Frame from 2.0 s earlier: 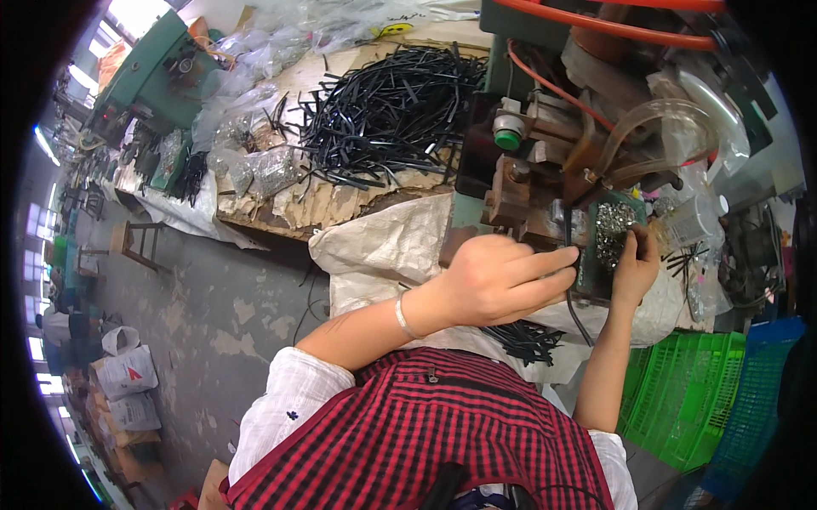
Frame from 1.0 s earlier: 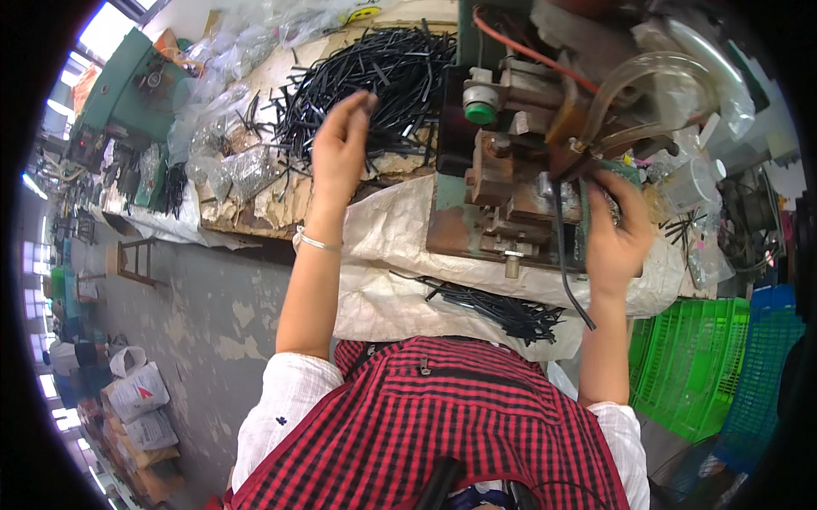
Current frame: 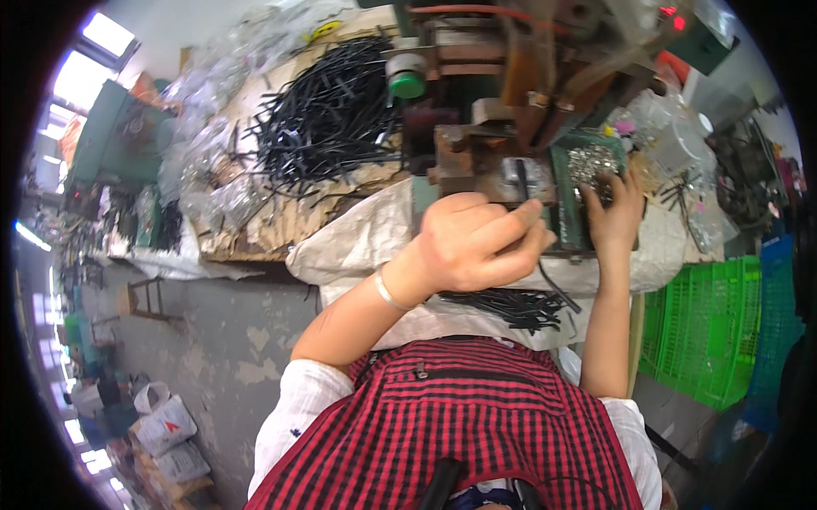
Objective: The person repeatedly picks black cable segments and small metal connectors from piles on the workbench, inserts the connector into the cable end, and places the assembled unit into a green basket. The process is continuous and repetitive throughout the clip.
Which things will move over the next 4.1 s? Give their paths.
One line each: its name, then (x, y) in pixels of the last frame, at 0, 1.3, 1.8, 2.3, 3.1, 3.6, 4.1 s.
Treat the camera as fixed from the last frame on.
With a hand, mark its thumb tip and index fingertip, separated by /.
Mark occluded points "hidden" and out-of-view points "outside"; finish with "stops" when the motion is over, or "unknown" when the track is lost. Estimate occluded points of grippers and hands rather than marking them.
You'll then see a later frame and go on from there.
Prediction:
black cable segment: hidden hidden (327, 156) (535, 240) stops
left hand: (539, 236)/(540, 234) (331, 188)/(335, 176) (326, 163)/(329, 149) (535, 196)/(554, 227) (424, 152)/(386, 116) (293, 161)/(287, 155) (329, 142)/(317, 141)
right hand: (589, 189)/(604, 179) (589, 186)/(591, 174) (529, 156)/(548, 127) (599, 196)/(606, 193) (586, 165)/(585, 155) (626, 219)/(628, 209) (539, 161)/(556, 136)

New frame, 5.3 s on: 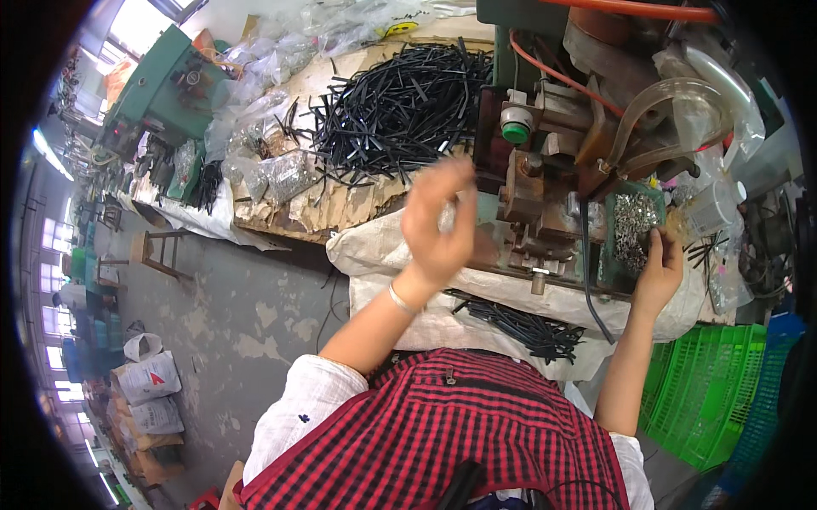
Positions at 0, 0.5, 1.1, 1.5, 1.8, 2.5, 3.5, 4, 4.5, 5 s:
black cable segment: hidden hidden (440, 152) (522, 203) (592, 258) (588, 271) (588, 271) hidden hidden hidden
black cable segment: hidden hidden hidden hidden hidden hidden (430, 136) (495, 115) (587, 267) (586, 274)
left hand: (486, 198)/(467, 166) (365, 122)/(370, 112) (418, 150)/(416, 148) (522, 204)/(525, 201) (582, 291)/(587, 286) (498, 169)/(463, 99) (412, 127)/(415, 117) (505, 132)/(500, 120) (579, 288)/(583, 278) (488, 244)/(498, 237)
right hand: (656, 235)/(655, 230) (653, 272)/(654, 265) (592, 198)/(611, 178) (600, 233)/(617, 191) (639, 241)/(645, 238) (636, 221)/(641, 217) (602, 198)/(602, 189) (594, 214)/(611, 161) (641, 233)/(648, 229) (639, 235)/(644, 236)

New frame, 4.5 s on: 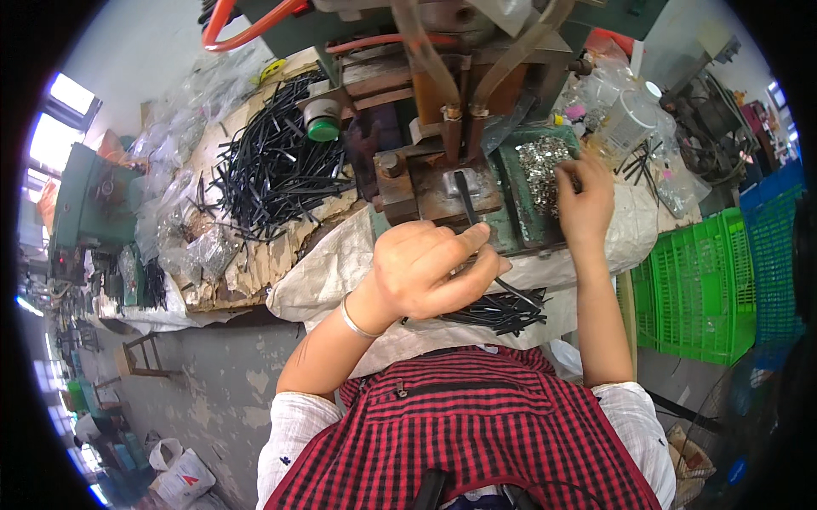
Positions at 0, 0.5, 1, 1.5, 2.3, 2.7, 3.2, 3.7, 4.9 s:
black cable segment: hidden hidden hidden (313, 193) (348, 133) (360, 116) (478, 252) (488, 260) (488, 260)
left hand: (494, 263)/(487, 255) (385, 257)/(388, 247) (270, 197)/(274, 187) (301, 197)/(301, 185) (337, 121)/(333, 121) (361, 125)/(353, 128) (485, 276)/(495, 265) (483, 346)/(511, 330) (282, 184)/(279, 176)
right hand: (558, 175)/(564, 168) (558, 178)/(564, 176) (567, 186)/(571, 180) (510, 154)/(507, 144) (463, 168)/(449, 132) (474, 179)/(452, 138) (560, 186)/(567, 178) (582, 169)/(586, 162) (476, 167)/(485, 142)

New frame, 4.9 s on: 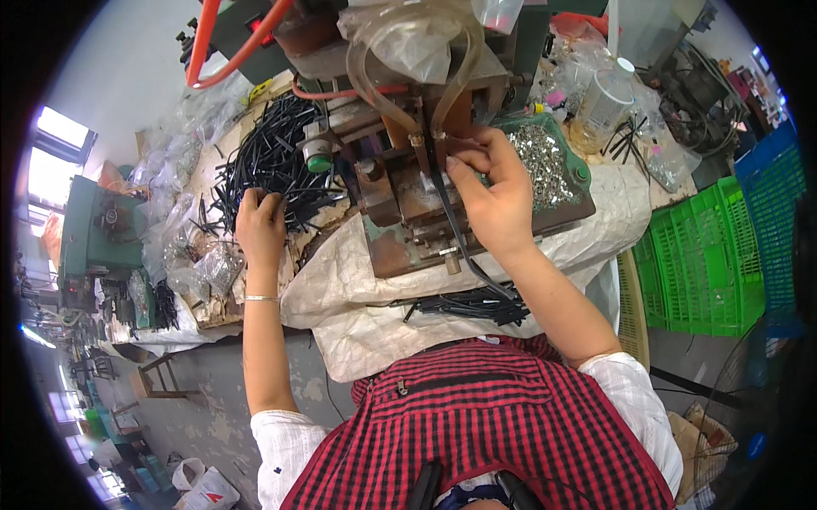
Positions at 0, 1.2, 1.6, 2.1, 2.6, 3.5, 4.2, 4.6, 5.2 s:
black cable segment: hidden (459, 237) (476, 247) (476, 247) (476, 247) hidden hidden hidden hidden
black cable segment: hidden hidden hidden hidden hidden hidden hidden (296, 171) (300, 198)
left hand: (277, 201)/(273, 194) (453, 260)/(460, 250) (246, 247)/(245, 246) (312, 207)/(309, 202) (315, 180)/(309, 177) (467, 239)/(465, 241) (308, 206)/(304, 195) (293, 177)/(284, 169) (285, 199)/(288, 197)
right hand: (450, 163)/(456, 139) (513, 164)/(512, 152) (562, 154)/(561, 147) (575, 179)/(580, 170) (496, 138)/(511, 114) (542, 161)/(548, 157) (526, 152)/(523, 142) (570, 195)/(570, 184) (450, 165)/(462, 130)

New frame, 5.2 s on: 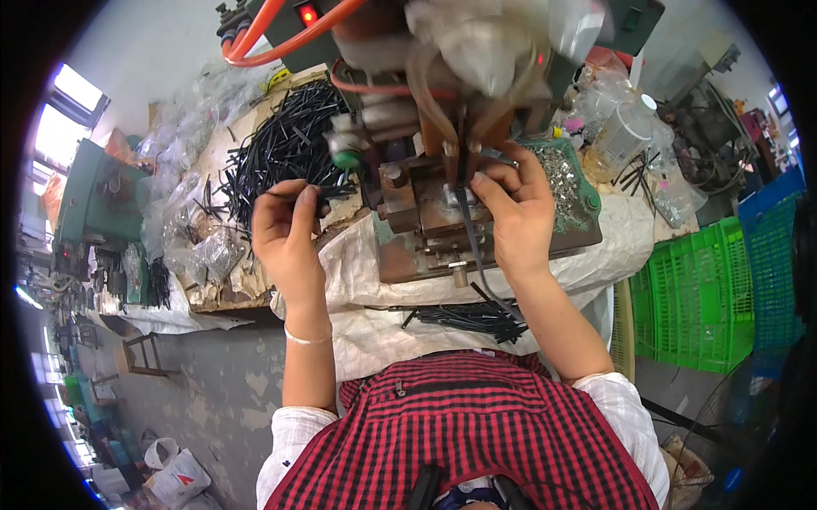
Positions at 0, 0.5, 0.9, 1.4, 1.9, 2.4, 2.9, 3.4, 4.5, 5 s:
black cable segment: (317, 194) (481, 253) (477, 258) (477, 258) (477, 258) hidden hidden hidden hidden hidden
black cable segment: hidden hidden hidden hidden (325, 176) (374, 200) (476, 252) (471, 256) (471, 256) hidden
black cable segment: hidden hidden hidden hidden hidden hidden hidden hidden (315, 196) (481, 254)
left hand: (302, 193)/(304, 191) (490, 259)/(485, 256) (455, 286)/(456, 278) (320, 199)/(316, 189) (312, 183)/(314, 172) (426, 253)/(430, 247) (476, 254)/(482, 254) (307, 215)/(306, 207) (299, 193)/(309, 194) (485, 253)/(487, 250)
right hand: (473, 179)/(488, 147) (565, 190)/(578, 166) (541, 196)/(549, 186) (549, 188)/(552, 184) (490, 177)/(488, 165) (466, 194)/(480, 147) (562, 218)/(566, 207) (565, 205)/(565, 202) (465, 177)/(482, 146) (581, 188)/(588, 166)

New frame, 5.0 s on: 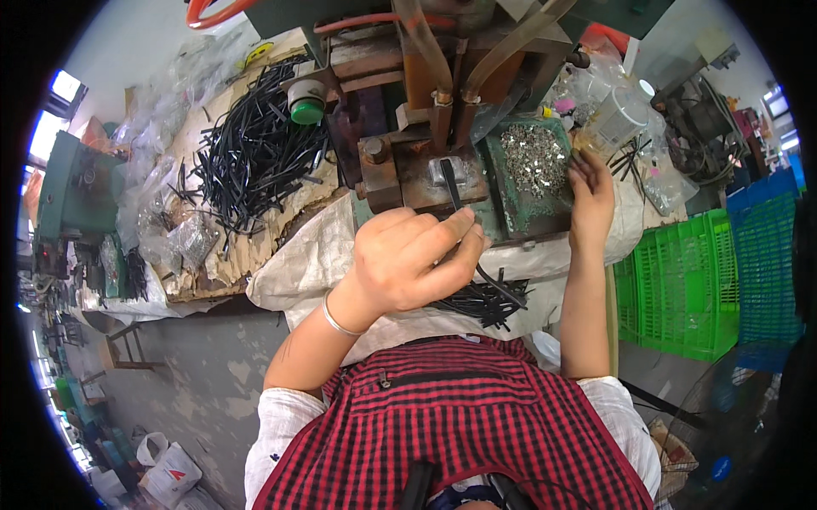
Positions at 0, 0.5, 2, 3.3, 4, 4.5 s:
black cable segment: hidden hidden (426, 232) (460, 244) (460, 244) hidden
black cable segment: hidden hidden hidden hidden (297, 174) (472, 236)
left hand: (472, 236)/(474, 234) (432, 257)/(442, 244) (428, 240)/(415, 231) (280, 186)/(280, 178) (292, 175)/(288, 175) (468, 241)/(471, 237)
right hand: (570, 170)/(578, 148) (566, 206)/(573, 199) (453, 184)/(475, 123) (545, 180)/(545, 172) (450, 153)/(466, 115) (578, 180)/(576, 157)

